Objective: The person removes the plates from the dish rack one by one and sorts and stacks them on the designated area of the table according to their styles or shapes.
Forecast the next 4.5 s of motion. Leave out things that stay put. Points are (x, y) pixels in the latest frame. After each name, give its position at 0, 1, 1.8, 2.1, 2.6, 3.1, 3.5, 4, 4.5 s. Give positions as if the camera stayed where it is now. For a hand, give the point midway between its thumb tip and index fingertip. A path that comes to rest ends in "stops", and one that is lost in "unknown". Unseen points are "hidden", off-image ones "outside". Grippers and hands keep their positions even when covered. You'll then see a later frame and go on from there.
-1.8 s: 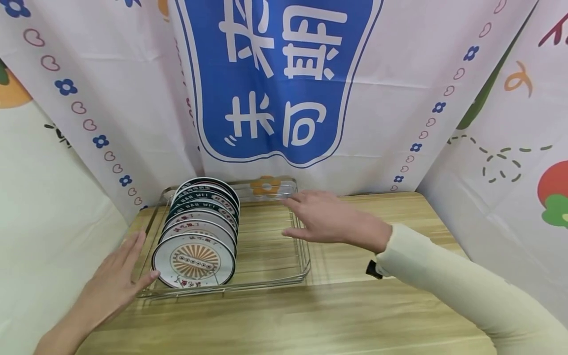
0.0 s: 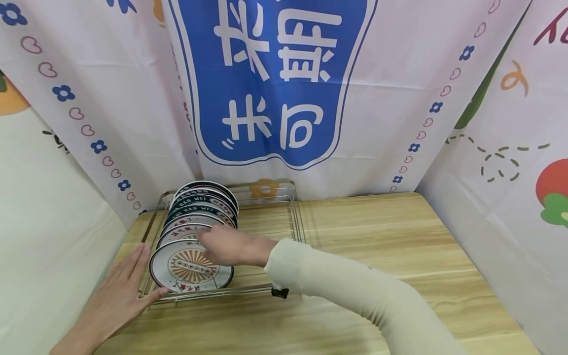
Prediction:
white plate with orange sunburst: (191, 266) (209, 240) (270, 180) (297, 171) (324, 182) (332, 198) (329, 209) (328, 214) (327, 216)
right hand: (193, 245) (220, 227) (289, 178) (314, 169) (337, 183) (344, 201) (340, 212) (338, 218) (338, 223)

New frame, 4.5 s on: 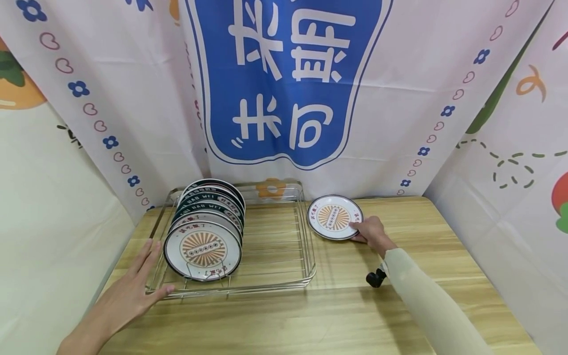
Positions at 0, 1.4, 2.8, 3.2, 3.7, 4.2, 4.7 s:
right hand: (345, 225) (352, 220) (269, 202) (231, 218) (210, 229) (207, 234) (202, 242)

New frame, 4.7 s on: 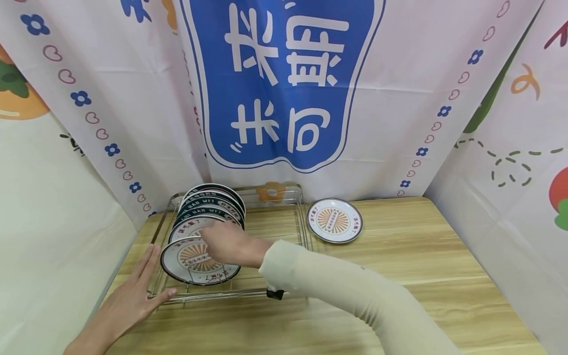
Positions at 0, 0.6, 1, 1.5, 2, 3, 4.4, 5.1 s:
white plate with orange sunburst: (201, 259) (199, 263) (205, 255) (211, 246) (235, 220) (308, 175) (352, 201) (349, 208)
right hand: (202, 246) (200, 251) (208, 246) (219, 237) (239, 214) (311, 170) (358, 200) (356, 206)

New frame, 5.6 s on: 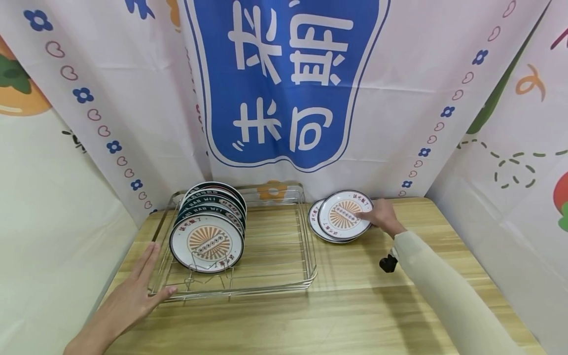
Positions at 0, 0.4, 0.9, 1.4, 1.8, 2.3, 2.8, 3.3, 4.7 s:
right hand: (354, 215) (352, 221) (349, 225) (347, 227) (347, 227) (351, 222) (333, 211) (293, 209) (213, 228)

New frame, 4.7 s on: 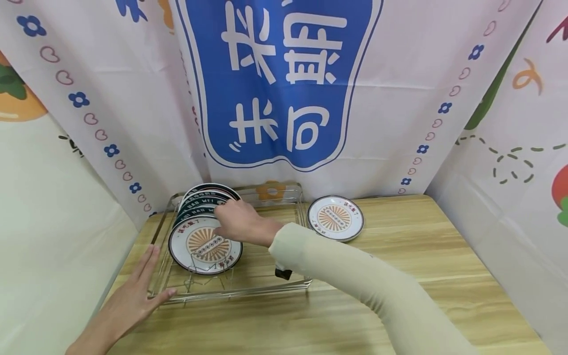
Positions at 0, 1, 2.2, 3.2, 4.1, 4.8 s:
white plate with orange sunburst: (205, 245) (202, 251) (212, 226) (280, 174) (342, 182) (351, 203)
right hand: (211, 229) (209, 240) (225, 221) (289, 174) (349, 182) (358, 202)

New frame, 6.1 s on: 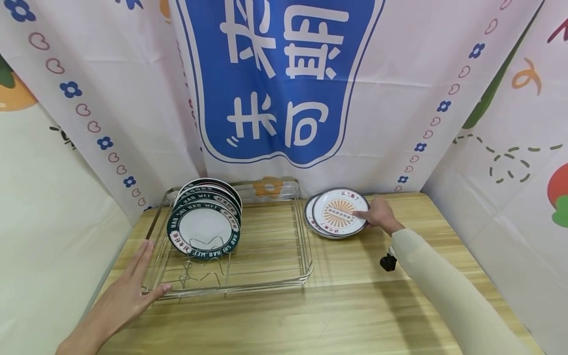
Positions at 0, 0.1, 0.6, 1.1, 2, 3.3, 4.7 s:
right hand: (352, 217) (351, 218) (346, 221) (343, 222) (331, 203) (218, 208) (207, 226)

